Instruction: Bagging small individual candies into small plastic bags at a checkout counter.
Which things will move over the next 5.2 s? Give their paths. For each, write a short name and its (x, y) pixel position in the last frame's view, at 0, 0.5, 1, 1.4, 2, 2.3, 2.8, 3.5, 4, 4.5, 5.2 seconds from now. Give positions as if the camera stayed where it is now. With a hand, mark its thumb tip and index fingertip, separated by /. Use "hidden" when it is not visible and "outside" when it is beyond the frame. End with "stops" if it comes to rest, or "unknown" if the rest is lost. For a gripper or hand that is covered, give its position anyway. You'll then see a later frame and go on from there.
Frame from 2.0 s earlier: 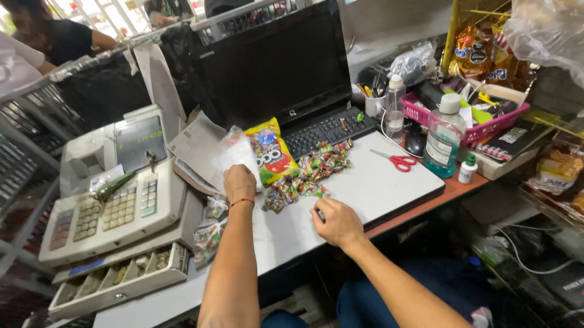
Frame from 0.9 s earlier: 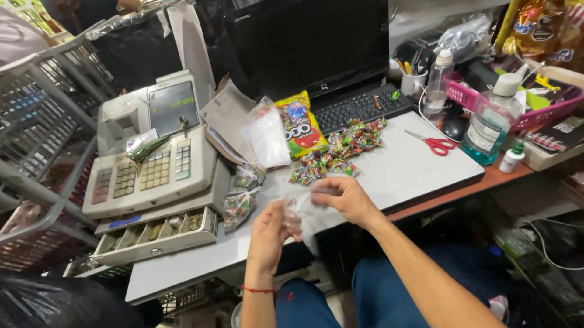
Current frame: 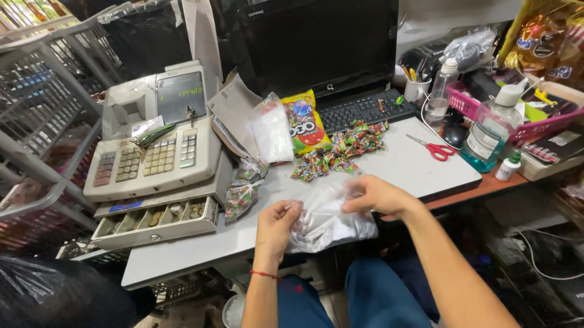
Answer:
clear plastic bag: (330, 217) (338, 198) (331, 193) (333, 197) (337, 176) (326, 165) (325, 163) (328, 175) (319, 186) (319, 186) (306, 179)
wrapped candy: hidden hidden hidden hidden hidden hidden hidden (364, 159) (328, 164) (327, 193) (316, 187)
left hand: (297, 206)/(300, 202) (306, 189)/(302, 185) (314, 196)/(305, 188) (307, 185)/(301, 187) (321, 178)/(308, 188) (317, 167)/(304, 178) (305, 151)/(290, 175) (308, 161)/(303, 182) (308, 170)/(303, 179) (293, 175)/(310, 164) (287, 176)/(295, 160)
right hand: (340, 211)/(336, 201) (373, 174)/(377, 164) (351, 185)/(351, 177) (358, 181)/(359, 166) (355, 174)/(346, 152) (345, 160)/(336, 142) (362, 179)/(350, 162) (367, 166)/(361, 153) (335, 162)/(330, 161) (334, 159)/(323, 153) (345, 176)/(348, 174)

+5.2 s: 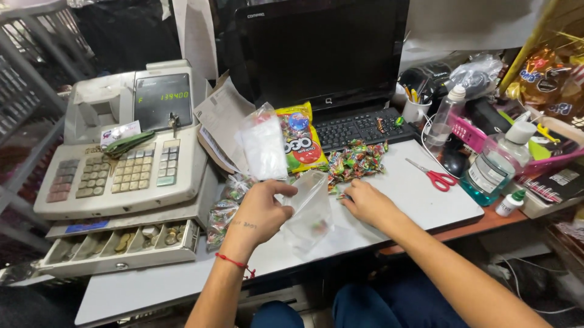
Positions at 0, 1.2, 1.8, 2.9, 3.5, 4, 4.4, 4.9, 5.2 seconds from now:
clear plastic bag: (308, 215) (297, 211) (288, 208) (280, 221) (311, 207) (326, 211) (324, 209) (317, 214) (316, 209)
wrapped candy: (319, 226) (298, 225) hidden hidden hidden hidden hidden hidden hidden
wrapped candy: (343, 194) (305, 186) hidden hidden hidden hidden hidden hidden hidden
wrapped candy: hidden hidden (326, 184) (270, 204) hidden hidden hidden hidden hidden
wrapped candy: hidden hidden hidden hidden hidden hidden (353, 180) (314, 185) hidden
left hand: (287, 211)/(296, 191) (284, 210)/(286, 181) (281, 204)/(277, 182) (263, 206)/(270, 190) (279, 191)/(298, 182) (298, 198)/(311, 185) (299, 195)/(310, 184) (296, 192)/(307, 182) (294, 194)/(304, 184)
right hand: (343, 202)/(346, 199) (308, 172)/(309, 170) (332, 196)/(329, 191) (276, 196)/(274, 195) (328, 171)/(325, 169) (332, 188)/(329, 186) (347, 189)/(354, 178) (325, 186)/(315, 179) (336, 158)/(333, 151)

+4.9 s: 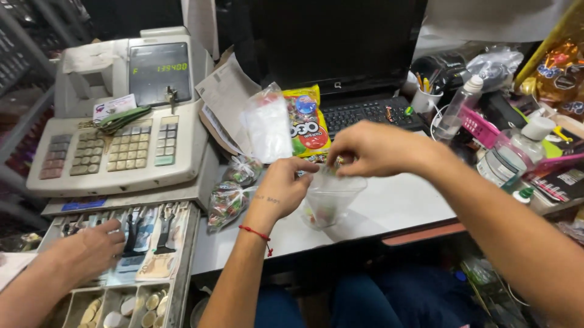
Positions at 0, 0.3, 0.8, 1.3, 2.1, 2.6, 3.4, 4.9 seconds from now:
wrapped candy: hidden hidden (354, 160) (360, 129) hidden hidden hidden hidden
wrapped candy: hidden hidden hidden hidden hidden (358, 160) (353, 130) hidden
right hand: (341, 172)/(330, 164) (352, 144)/(348, 136) (354, 167)/(354, 162) (362, 136)/(358, 127) (365, 126)/(362, 119) (363, 166)/(355, 160) (359, 137)/(349, 115) (363, 161)/(356, 152)

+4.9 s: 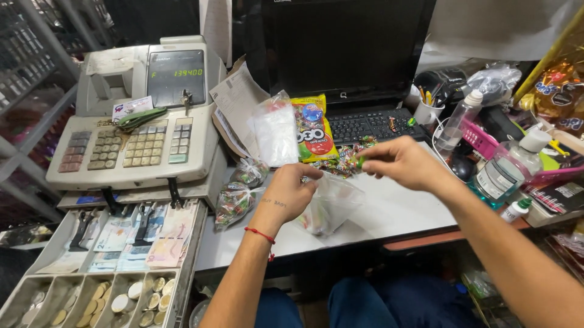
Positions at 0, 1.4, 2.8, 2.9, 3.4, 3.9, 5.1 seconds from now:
wrapped candy: hidden hidden (388, 171) (388, 172) (368, 156) hidden hidden
left hand: (315, 183)/(323, 174) (317, 183)/(325, 173) (316, 185)/(325, 177) (316, 185)/(325, 177) (315, 184)/(324, 175) (315, 185)/(325, 177) (325, 186)/(335, 177)
right hand: (365, 168)/(359, 160) (358, 204)/(356, 202) (384, 180)/(387, 171) (384, 180)/(389, 175) (373, 161)/(369, 162) (353, 164)/(349, 162) (391, 160)/(392, 164)

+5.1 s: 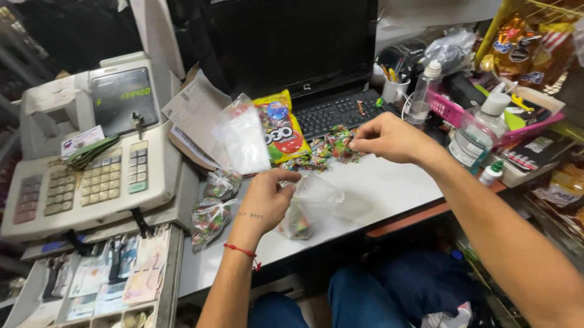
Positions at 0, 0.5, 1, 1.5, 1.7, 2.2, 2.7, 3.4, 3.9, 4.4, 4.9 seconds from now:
wrapped candy: hidden hidden (366, 137) (366, 151) (332, 148) hidden hidden hidden hidden hidden hidden
wrapped candy: hidden hidden hidden hidden hidden hidden (360, 138) (344, 150) (308, 191) hidden hidden
right hand: (355, 149)/(357, 152) (326, 154)/(323, 153) (374, 152)/(358, 138) (362, 157)/(363, 153) (342, 150)/(327, 139) (319, 167)/(301, 154) (357, 149)/(355, 141) (346, 145)/(342, 139) (312, 189)/(305, 177) (350, 148)/(345, 142) (334, 170)/(336, 166)

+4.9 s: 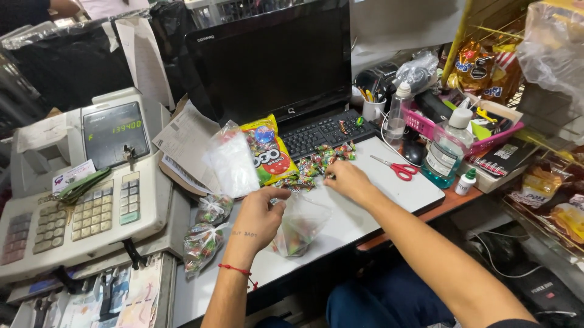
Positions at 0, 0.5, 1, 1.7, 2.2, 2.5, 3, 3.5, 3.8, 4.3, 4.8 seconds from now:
clear plastic bag: (299, 226) (301, 226) (301, 225) (299, 225) (301, 225) (300, 226) (296, 224) (311, 215) (310, 215) stops
wrapped candy: hidden hidden hidden (339, 166) (343, 171) (314, 171) hidden hidden hidden hidden hidden
wrapped candy: hidden hidden hidden hidden hidden hidden hidden hidden (337, 169) (313, 165) hidden
right hand: (323, 187)/(325, 183) (322, 167)/(324, 175) (305, 183)/(304, 183) (329, 176)/(344, 162) (347, 169)/(346, 169) (318, 167)/(314, 165) (318, 204)/(311, 192) (339, 150)/(338, 140) (334, 185)/(334, 177) (321, 167)/(315, 159) (314, 169)/(304, 151)

